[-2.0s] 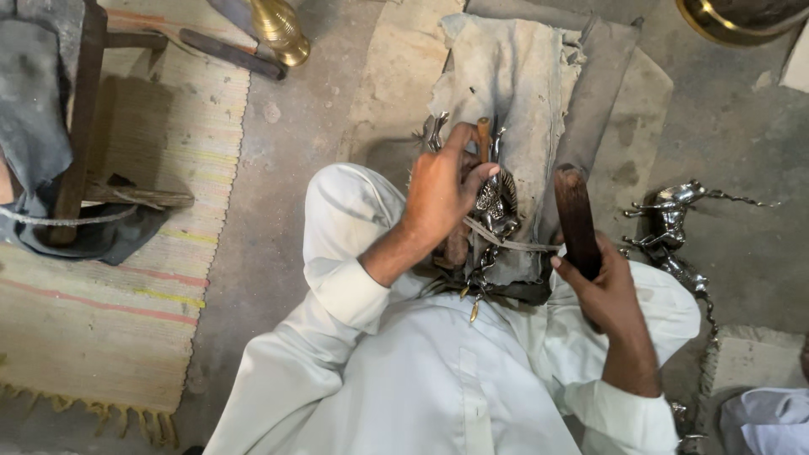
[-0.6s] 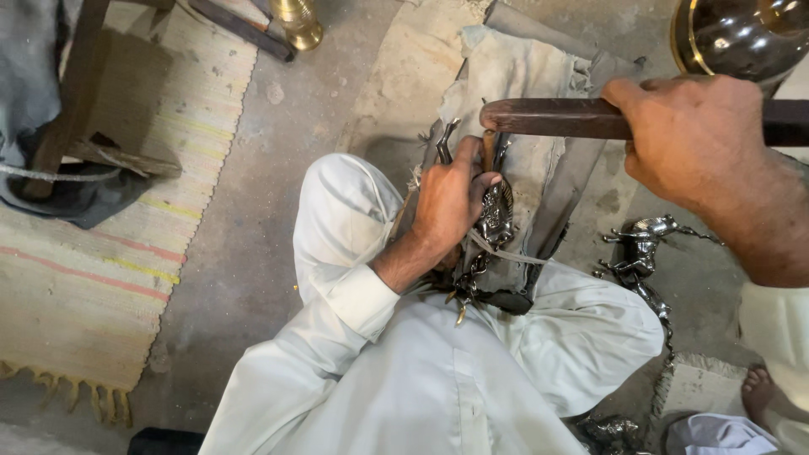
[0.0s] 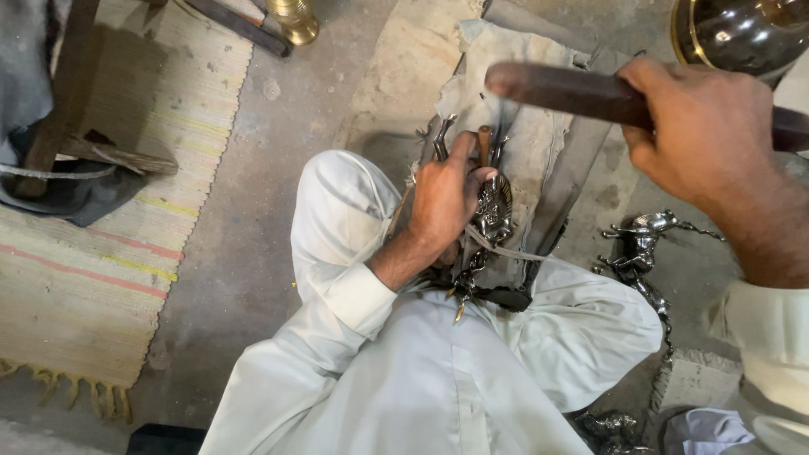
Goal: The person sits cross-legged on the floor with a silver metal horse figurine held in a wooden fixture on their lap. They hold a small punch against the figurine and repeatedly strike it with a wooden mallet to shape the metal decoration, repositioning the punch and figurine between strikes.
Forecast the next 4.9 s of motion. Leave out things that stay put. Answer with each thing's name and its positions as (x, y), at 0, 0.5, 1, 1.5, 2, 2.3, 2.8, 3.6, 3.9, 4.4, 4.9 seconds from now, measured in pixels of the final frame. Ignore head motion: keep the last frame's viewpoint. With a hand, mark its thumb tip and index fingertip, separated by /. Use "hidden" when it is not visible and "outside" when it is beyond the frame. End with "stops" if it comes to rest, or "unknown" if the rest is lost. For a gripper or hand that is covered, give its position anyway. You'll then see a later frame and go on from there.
dark wooden mallet stick: (651, 106) (640, 66) (651, 129) (631, 115) (645, 116) (648, 115) (649, 122) (654, 120) (650, 131) (648, 128) (653, 122)
right hand: (632, 128)/(629, 88) (622, 89)/(629, 44) (628, 153)/(620, 115) (611, 134)/(606, 94) (638, 134)/(619, 104) (642, 135)/(621, 94) (636, 140)/(620, 105) (638, 145)/(615, 100) (629, 150)/(619, 116) (638, 142)/(613, 99) (636, 149)/(628, 105)

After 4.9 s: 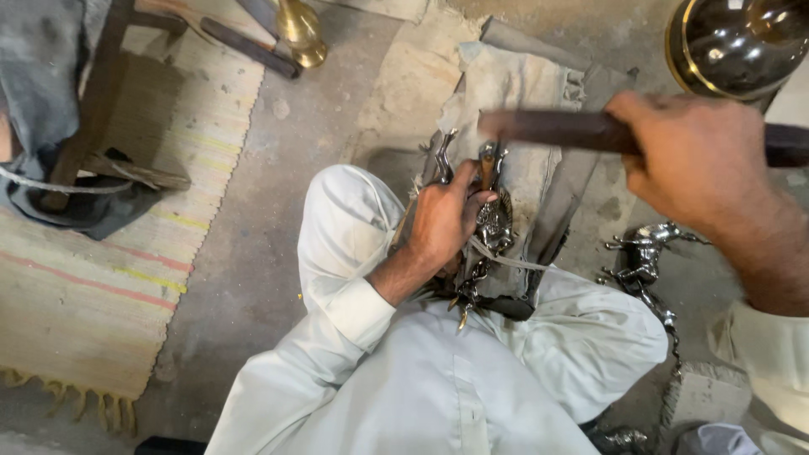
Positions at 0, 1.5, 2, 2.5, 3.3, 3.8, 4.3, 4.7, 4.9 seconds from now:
dark wooden mallet stick: (648, 135) (540, 262) (537, 267) (538, 263) (544, 262) (547, 265) (557, 295) (568, 291) (585, 289)
small brown punch: (487, 173) (521, 128) (462, 198) (455, 272) (436, 264) (448, 188) (494, 170) (520, 168) (550, 194)
silver horse figurine: (493, 224) (505, 211) (501, 206) (501, 204) (522, 210) (523, 211) (529, 234) stops
left hand: (487, 192)/(476, 175) (533, 147)/(530, 122) (455, 203)/(467, 206) (449, 284)/(457, 265) (439, 274)/(453, 252) (449, 197)/(462, 177) (502, 188)/(506, 174) (524, 195)/(532, 168) (549, 213)/(562, 178)
right hand: (633, 161)/(623, 119) (507, 264)/(516, 259) (507, 270)/(513, 261) (507, 267)/(513, 258) (510, 267)/(519, 263) (517, 268)/(524, 265) (537, 293)/(537, 280) (550, 291)/(546, 274) (560, 295)/(563, 275)

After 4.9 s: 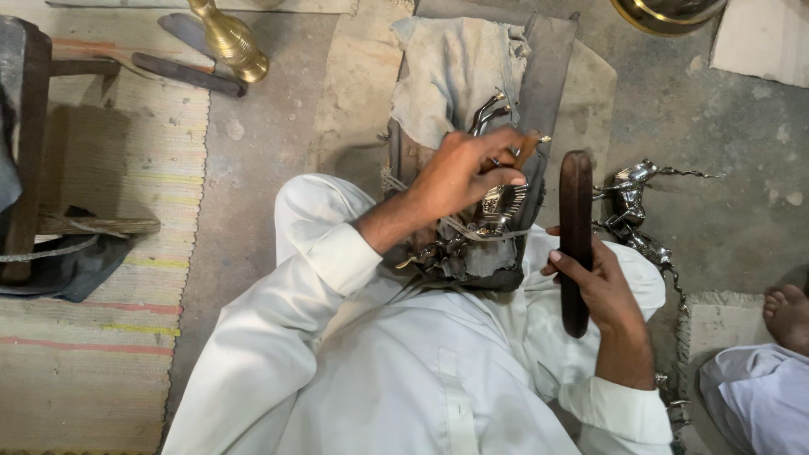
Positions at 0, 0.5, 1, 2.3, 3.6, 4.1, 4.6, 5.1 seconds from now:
dark wooden mallet stick: (576, 244) (652, 207) (671, 199) (666, 212) (696, 216) (686, 219) (697, 220) (662, 202)
small brown punch: (520, 157) (534, 170) (536, 169) (530, 185) (527, 189) (527, 191) (526, 192) (518, 189)
left hand: (523, 176)/(527, 138) (527, 187)/(535, 154) (529, 188)/(536, 154) (519, 196)/(530, 170) (499, 198)/(533, 175) (499, 198)/(532, 175) (493, 203)/(529, 179) (497, 198)/(520, 169)
right hand: (553, 255)/(553, 235) (632, 212)/(663, 189) (656, 212)/(669, 178) (665, 222)/(671, 199) (668, 225)/(687, 202) (664, 233)/(677, 207) (654, 230)/(678, 212) (673, 218)/(671, 193)

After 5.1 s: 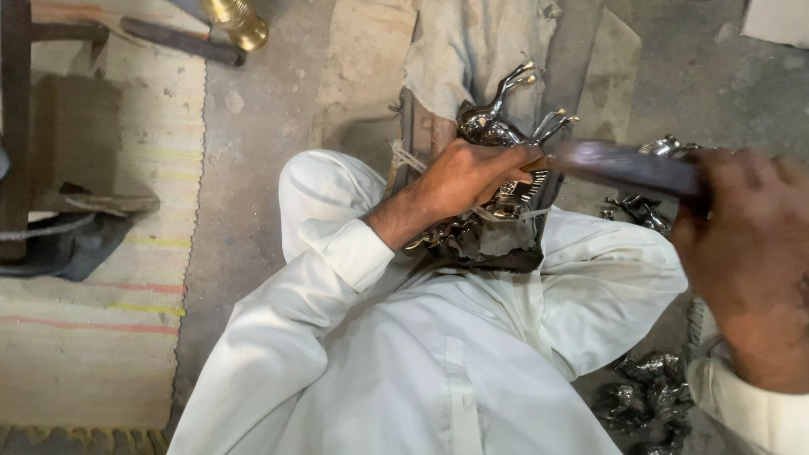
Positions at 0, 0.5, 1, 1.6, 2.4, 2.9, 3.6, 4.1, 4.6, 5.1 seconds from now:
dark wooden mallet stick: (689, 179) (688, 182) (690, 180) (671, 175) (728, 173) (676, 204) (689, 197) (685, 198) (688, 198) (665, 217)
small brown punch: (533, 166) (529, 167) (525, 169) (515, 165) (521, 172) (503, 140) (560, 154) (556, 156) (559, 157) (548, 137)
left hand: (510, 175)/(537, 144) (511, 179)/(537, 150) (498, 181)/(528, 152) (492, 178)/(524, 149) (494, 181)/(526, 153) (498, 160)/(510, 124) (549, 175)/(560, 143) (548, 173)/(551, 144) (546, 177)/(558, 146) (551, 158)/(565, 120)
right hand: (700, 197)/(701, 170) (689, 200)/(700, 175) (686, 201)/(693, 180) (686, 183)/(685, 158) (693, 195)/(702, 179) (662, 225)/(679, 190) (636, 202)/(666, 192) (680, 208)/(692, 186) (672, 206)/(692, 189) (652, 224)/(667, 206)

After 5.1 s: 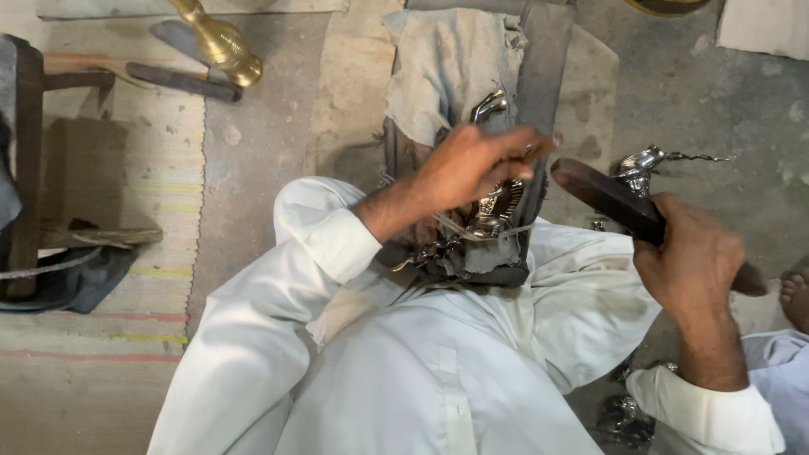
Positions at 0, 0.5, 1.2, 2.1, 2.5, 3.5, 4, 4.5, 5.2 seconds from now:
dark wooden mallet stick: (655, 225) (625, 224) (673, 223) (644, 238) (654, 246) (646, 233) (677, 234) (633, 242) (634, 247)
small brown punch: (531, 154) (557, 178) (562, 178) (562, 184) (564, 185) (560, 182) stops
left hand: (535, 174)/(545, 138) (535, 199)/(559, 166) (540, 199)/(564, 167) (535, 200)/(561, 175) (535, 203)/(559, 182) (535, 204)/(557, 176) (537, 201)/(558, 177) (535, 201)/(560, 177) (538, 195)/(569, 172)
right hand: (643, 232)/(655, 214) (593, 228)/(612, 220) (621, 227)/(644, 220) (607, 242)/(628, 237) (612, 244)/(631, 240) (613, 236)/(637, 221) (617, 237)/(640, 237) (618, 242)/(639, 239) (616, 256)/(638, 244)

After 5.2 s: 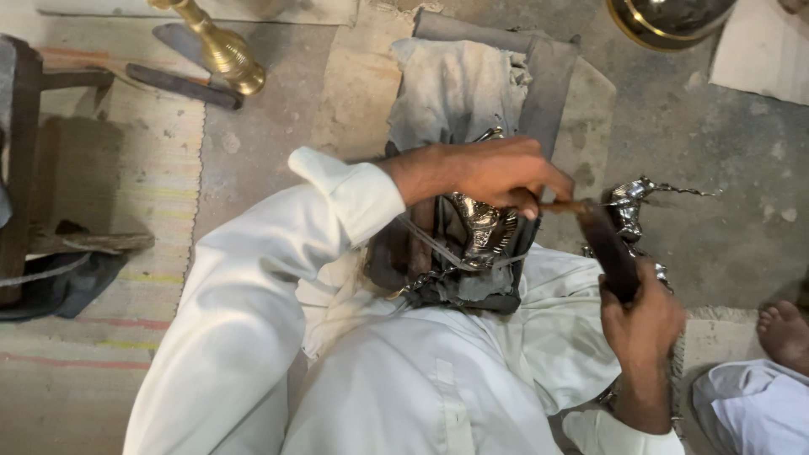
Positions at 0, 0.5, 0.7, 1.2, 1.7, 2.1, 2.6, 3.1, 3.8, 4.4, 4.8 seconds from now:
dark wooden mallet stick: (622, 273) (634, 262) (642, 257) (653, 254) (650, 257) (652, 261) (627, 275) (541, 302) (622, 230) (653, 150) (646, 152)
small brown punch: (557, 207) (555, 199) (556, 198) (558, 200) (558, 205) (558, 207) (547, 166) (465, 174) (483, 177) (469, 170) (503, 158)
left hand: (533, 222)/(565, 201) (533, 226)/(557, 192) (535, 223)/(558, 190) (536, 224)/(560, 194) (531, 223)/(564, 198) (532, 223)/(562, 199) (540, 190)/(560, 159) (469, 196)/(471, 171) (502, 195)/(481, 171) (497, 181)/(476, 161) (508, 183)/(498, 143)
right hand: (605, 281)/(626, 270) (601, 257)/(622, 254) (627, 250)/(651, 252) (637, 253)/(660, 241) (639, 259)/(654, 250) (639, 266)/(658, 252) (615, 285)/(629, 261) (516, 278)/(515, 274) (588, 238)/(601, 215) (622, 172)/(642, 133) (621, 174)/(632, 145)

